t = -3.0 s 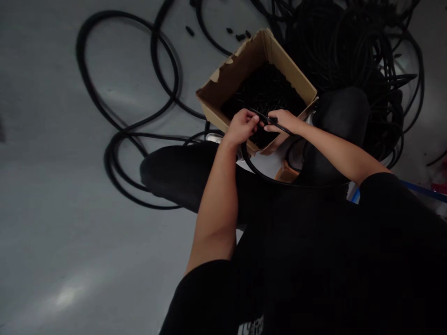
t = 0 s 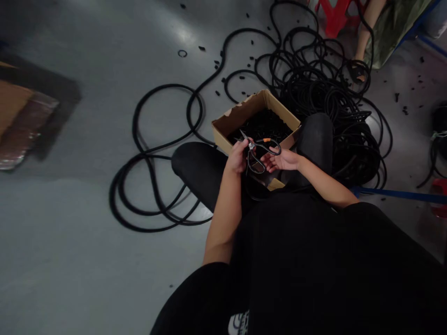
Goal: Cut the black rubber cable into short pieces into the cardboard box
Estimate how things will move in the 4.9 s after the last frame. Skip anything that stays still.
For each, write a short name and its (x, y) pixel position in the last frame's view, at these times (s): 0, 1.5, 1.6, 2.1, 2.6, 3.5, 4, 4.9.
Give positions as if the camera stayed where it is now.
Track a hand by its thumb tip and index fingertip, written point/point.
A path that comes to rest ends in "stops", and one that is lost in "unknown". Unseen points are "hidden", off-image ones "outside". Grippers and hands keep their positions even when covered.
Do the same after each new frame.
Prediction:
scissors with black and orange handles: (257, 151) (277, 153) (275, 149) (267, 149) (265, 149) (266, 151) (264, 145) (266, 149)
left hand: (250, 132)/(249, 143) (250, 149)/(249, 149) (241, 143)/(241, 142) (248, 139)/(240, 142) (255, 140)/(244, 145) (255, 149)/(258, 147) (255, 144)/(254, 144) (256, 145)/(250, 144)
right hand: (263, 147)/(263, 158) (265, 160)/(267, 162) (263, 158)/(268, 157) (256, 160)/(267, 156) (254, 159)/(266, 156) (257, 158)/(268, 154) (259, 152)/(268, 149) (255, 156)/(268, 155)

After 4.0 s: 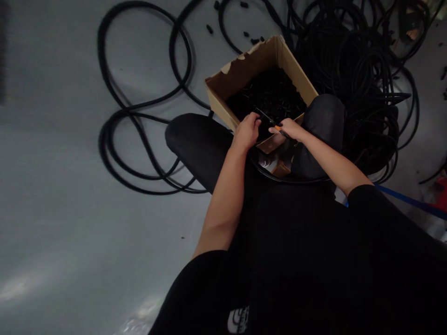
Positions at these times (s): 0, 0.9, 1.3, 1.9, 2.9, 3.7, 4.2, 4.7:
left hand: (263, 120)/(261, 120) (263, 121)/(256, 119) (268, 122)/(259, 121) (271, 124)/(261, 123) (267, 118)/(260, 123) (262, 115)/(257, 118) (260, 118)/(259, 120) (257, 118)/(260, 119)
right hand: (267, 133)/(278, 131) (262, 137)/(277, 138) (256, 133)/(275, 135) (254, 136)/(274, 134) (261, 134)/(278, 136) (269, 140)/(278, 135) (274, 142)/(277, 138) (273, 135)/(278, 124)

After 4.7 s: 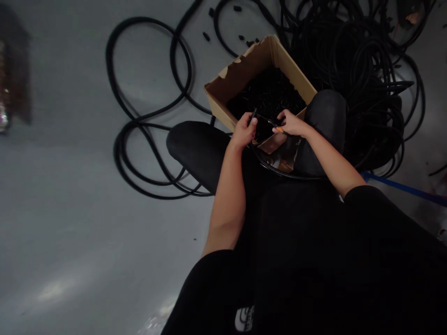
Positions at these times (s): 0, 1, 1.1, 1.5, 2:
left hand: (256, 118)/(259, 119) (259, 119)/(259, 123) (262, 123)/(261, 126) (267, 118)/(259, 124) (267, 122)/(261, 124)
right hand: (273, 134)/(277, 122) (268, 132)/(267, 121) (268, 133)/(268, 122) (272, 132)/(271, 124) (262, 130)/(272, 122)

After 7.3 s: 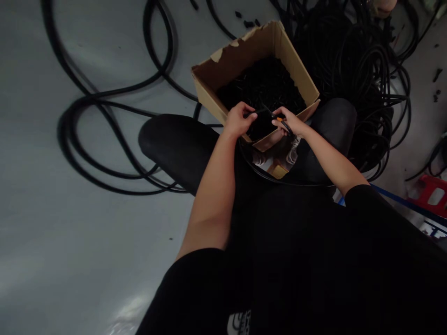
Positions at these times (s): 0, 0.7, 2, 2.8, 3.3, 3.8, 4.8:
long black rubber cable: (243, 149) (246, 151) (247, 151) (248, 149) (252, 148) (251, 148) (248, 150)
left hand: (263, 113)/(251, 112) (270, 110)/(257, 113) (260, 118)/(260, 114) (266, 108)/(259, 104) (268, 107)/(259, 104) unknown

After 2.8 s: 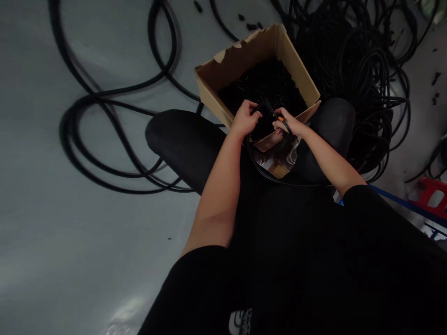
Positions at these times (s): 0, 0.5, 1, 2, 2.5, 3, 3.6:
right hand: (266, 125)/(272, 115) (268, 122)/(274, 116) (262, 119)/(274, 116) (263, 124)/(275, 122) (265, 125)/(274, 123) (259, 123)/(269, 123) (257, 122)/(270, 122)

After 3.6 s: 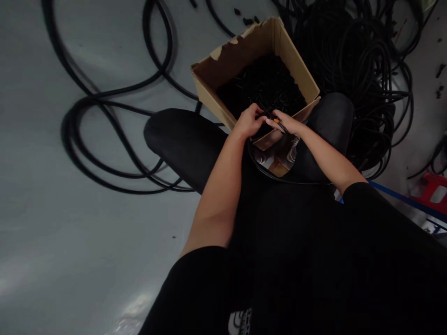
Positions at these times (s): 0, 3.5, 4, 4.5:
scissors with black and orange handles: (273, 119) hidden (284, 145) (298, 136)
long black rubber cable: (249, 149) hidden (259, 194) (277, 81)

